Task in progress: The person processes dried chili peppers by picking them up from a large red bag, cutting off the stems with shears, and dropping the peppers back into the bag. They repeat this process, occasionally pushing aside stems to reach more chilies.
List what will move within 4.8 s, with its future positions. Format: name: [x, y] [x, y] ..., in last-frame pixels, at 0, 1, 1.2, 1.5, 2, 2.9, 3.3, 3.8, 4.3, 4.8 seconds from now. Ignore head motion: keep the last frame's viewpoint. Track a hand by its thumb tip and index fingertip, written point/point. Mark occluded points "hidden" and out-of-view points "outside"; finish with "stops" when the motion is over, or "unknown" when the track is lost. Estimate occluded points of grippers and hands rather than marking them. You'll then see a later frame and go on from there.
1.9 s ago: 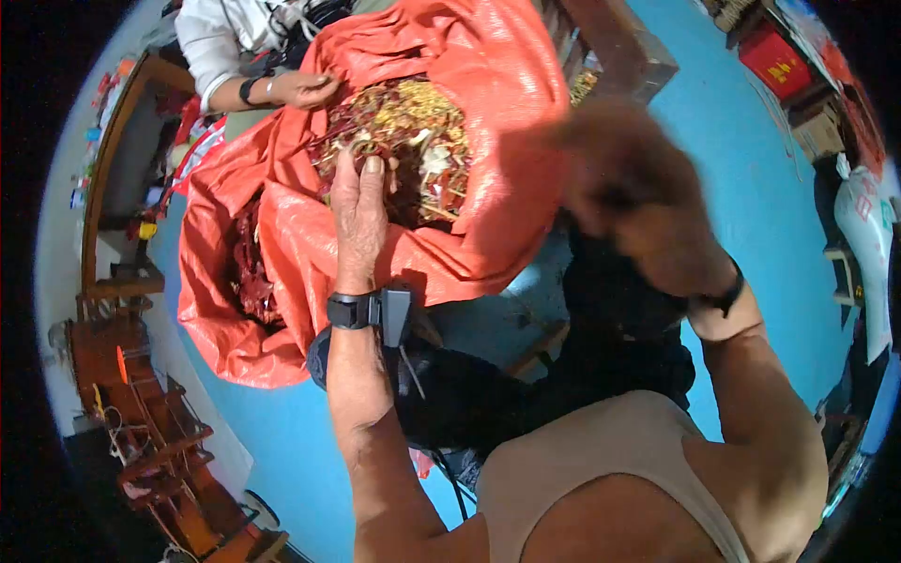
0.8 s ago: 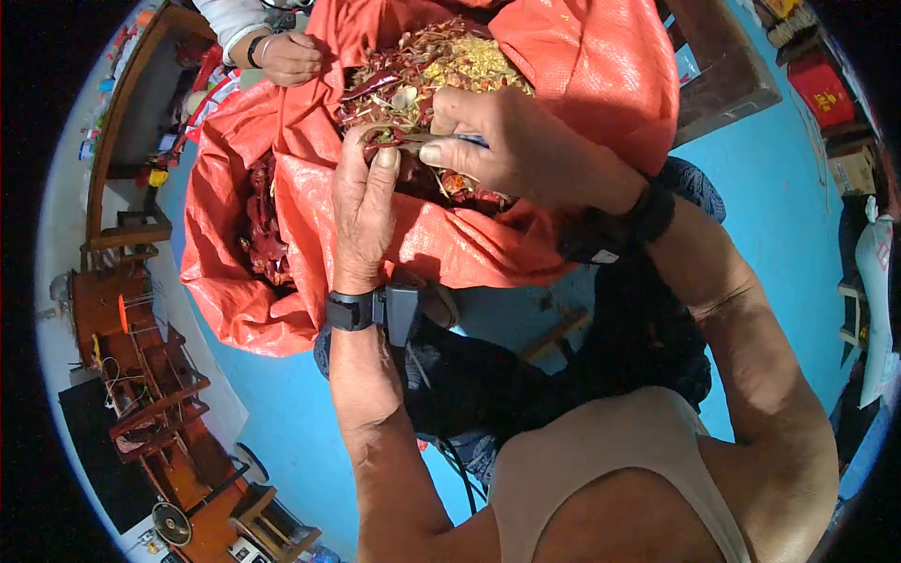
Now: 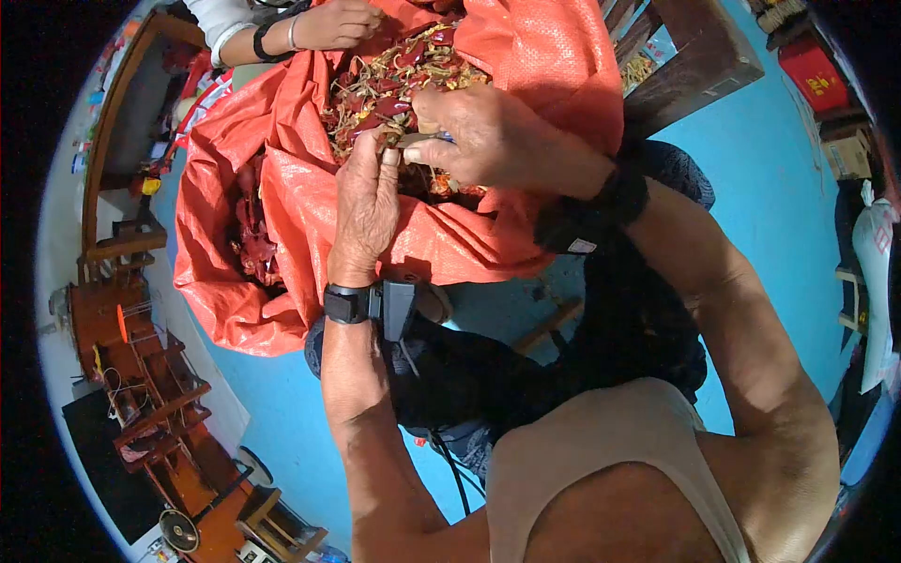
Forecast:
blue-handled shears: [434, 137] [426, 127] [425, 126] [429, 129] [423, 132] [414, 136] [399, 150] [424, 162] [411, 148] [412, 170]
bunch of dried red chilies: [387, 142] [367, 132] [371, 130] [374, 135] [380, 138] [366, 142] [348, 162] [346, 164] [357, 171] [366, 192]
left hand: [395, 149]/[394, 133] [353, 135]/[383, 113] [347, 133]/[389, 110] [363, 139]/[383, 112] [376, 138]/[353, 102] [373, 144]/[381, 122] [354, 161]/[364, 159] [333, 160]/[362, 160] [336, 167]/[355, 167] [352, 193]/[372, 199]
right hand: [414, 153]/[437, 130] [400, 143]/[422, 138] [400, 143]/[424, 137] [403, 148]/[432, 131] [399, 150]/[437, 138] [389, 152]/[413, 132] [368, 170]/[392, 147] [391, 116]/[409, 157] [385, 168]/[408, 161] [394, 197]/[400, 166]

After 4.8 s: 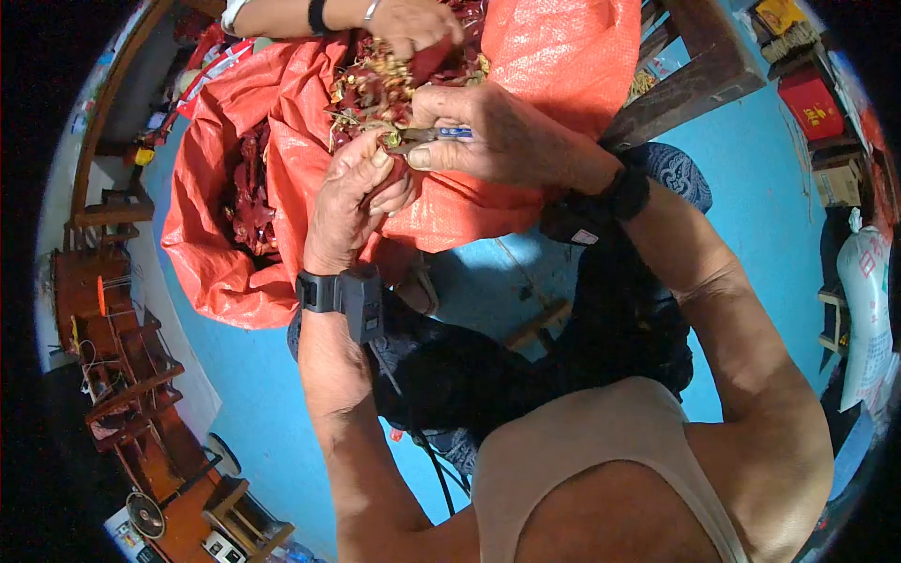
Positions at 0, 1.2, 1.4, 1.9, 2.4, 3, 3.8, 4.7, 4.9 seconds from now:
blue-handled shears: [439, 134] [443, 139] [443, 140] [438, 153] [431, 134] [618, 84] [701, 80] [773, 140] [800, 171]
bunch of dried red chilies: [393, 146] [395, 138] [394, 147] [394, 171] [373, 182] hidden hidden hidden hidden
left hand: [380, 144]/[397, 156] [401, 139]/[400, 141] [396, 148]/[409, 147] [379, 164]/[408, 172] [357, 172]/[374, 201] [272, 127]/[248, 110] [370, 101]/[368, 85] [379, 87]/[387, 79] [367, 92]/[373, 74]
right hand: [419, 157]/[427, 129] [409, 148]/[435, 139] [411, 161]/[432, 143] [409, 187]/[435, 153] [403, 156]/[423, 138] [667, 142]/[656, 108] [689, 74]/[700, 78] [723, 71]/[713, 65] [808, 158]/[779, 135]

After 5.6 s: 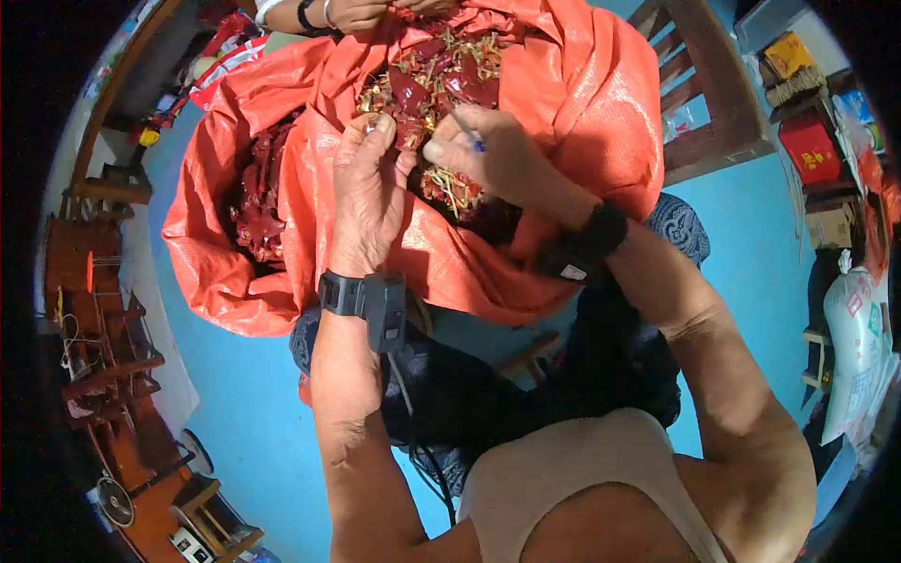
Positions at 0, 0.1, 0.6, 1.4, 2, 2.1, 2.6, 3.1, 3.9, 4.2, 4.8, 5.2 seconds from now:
blue-handled shears: [470, 135] [467, 136] [481, 133] [449, 141] [473, 175] [473, 173] [478, 164] [504, 155] [756, 228] [788, 167] [840, 244] [511, 92]
dried red chili piece: [380, 127] [390, 123] [433, 129] [423, 152] [418, 150] [418, 152] [437, 162] [435, 193] hidden hidden hidden hidden
left hand: [385, 121]/[384, 114] [395, 120]/[392, 113] [420, 133]/[424, 121] [405, 135]/[411, 133] [396, 141]/[400, 131] [395, 147]/[403, 132] [435, 162]/[434, 160] [414, 177]/[431, 173] [232, 164]/[224, 162] [353, 125]/[343, 109] [423, 112]/[425, 93] [412, 116]/[405, 91]
right hand: [428, 147]/[450, 147] [427, 157]/[451, 148] [448, 134]/[459, 133] [445, 159]/[463, 137] [435, 140]/[454, 166] [442, 149]/[453, 168] [446, 186]/[473, 164] [463, 167]/[481, 196] [738, 212]/[706, 213] [773, 137]/[763, 131] [830, 193]/[794, 175] [479, 102]/[488, 114]

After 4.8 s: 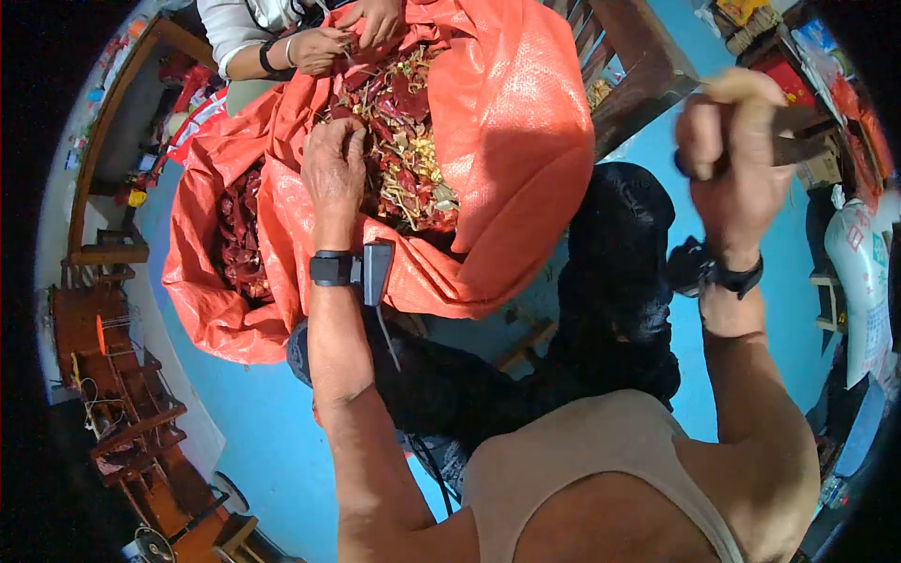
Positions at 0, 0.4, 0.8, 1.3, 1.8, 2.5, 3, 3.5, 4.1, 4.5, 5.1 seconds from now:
blue-handled shears: [774, 148] [418, 102] [411, 127] [405, 153] [433, 123] [438, 120] [417, 139] [398, 166] [402, 190] [414, 179] [463, 117]
dark red dried chili: hidden hidden [351, 139] [368, 171] [400, 168] hidden hidden hidden hidden hidden hidden
small chili piece with stem: hidden hidden hidden hidden hidden hidden [319, 153] [354, 159] [376, 195] [370, 182] hidden
left hand: [359, 137]/[357, 120] [351, 142]/[339, 123] [377, 137]/[338, 114] [391, 169]/[363, 132] [399, 165]/[400, 164] [346, 151]/[333, 148] [313, 148]/[313, 148] [347, 158]/[348, 159] [386, 206]/[393, 197] [372, 190]/[371, 185] [269, 183]/[246, 173]
right hand: [741, 94]/[695, 91] [391, 119]/[403, 126] [378, 151]/[397, 141] [379, 173]/[388, 156] [400, 103]/[422, 127] [398, 103]/[392, 127] [376, 166]/[386, 163] [372, 175]/[395, 155] [384, 204]/[400, 186] [373, 163]/[407, 190] [429, 56]/[425, 81]

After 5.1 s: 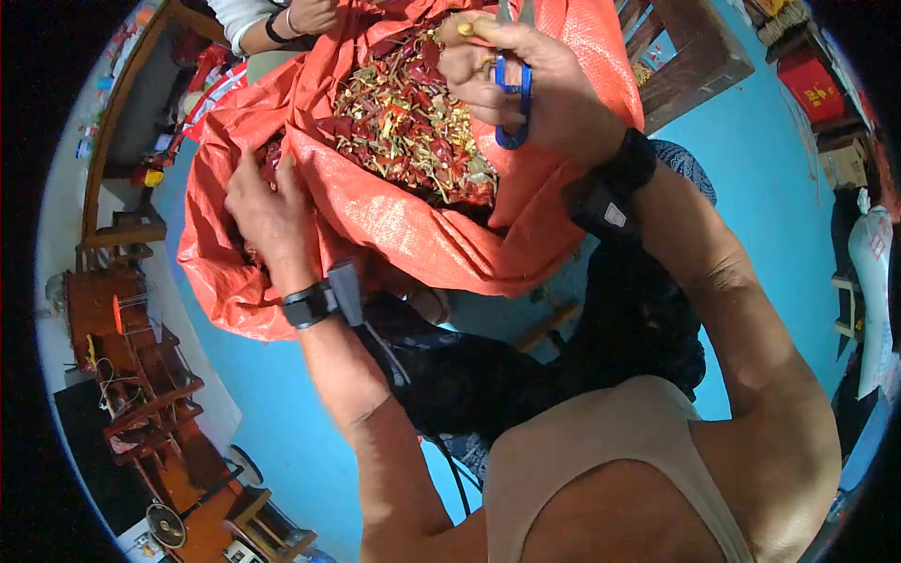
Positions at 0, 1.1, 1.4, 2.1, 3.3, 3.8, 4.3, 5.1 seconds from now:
blue-handled shears: [512, 82] [480, 91] [471, 85] [444, 118] [455, 105] [451, 99] [472, 98] [500, 99]
small pale chili piece: hidden hidden [381, 136] [400, 145] [407, 147] [411, 138] hidden hidden
left hand: [291, 153]/[266, 143] [389, 153]/[374, 120] [389, 146]/[378, 125] [407, 146]/[387, 110] [393, 150]/[421, 149] [407, 143]/[422, 148] [429, 156]/[439, 171] [290, 122]/[293, 110]
right hand: [475, 16]/[471, 41] [430, 95]/[439, 119] [426, 103]/[437, 121] [411, 144]/[430, 133] [410, 127]/[419, 136] [414, 123]/[426, 131] [432, 167]/[426, 152] [464, 65]/[448, 78]

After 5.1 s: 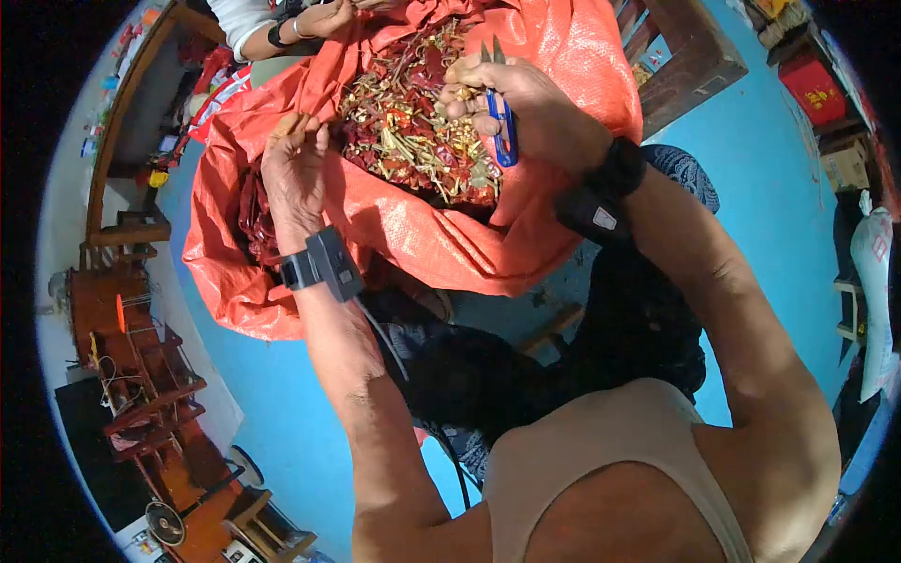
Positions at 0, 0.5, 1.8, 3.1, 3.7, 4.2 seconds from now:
blue-handled shears: [498, 104] [512, 105] [486, 110] [691, 82] [744, 210] [443, 117]
left hand: [295, 125]/[298, 114] [334, 132]/[332, 115] [362, 157]/[368, 159] [363, 151]/[357, 144] [364, 133]/[355, 128] [371, 130]/[364, 124]
right hand: [463, 71]/[448, 84] [469, 85]/[461, 93] [444, 78]/[446, 99] [704, 53]/[693, 58] [707, 173]/[680, 178] [420, 131]/[441, 157]

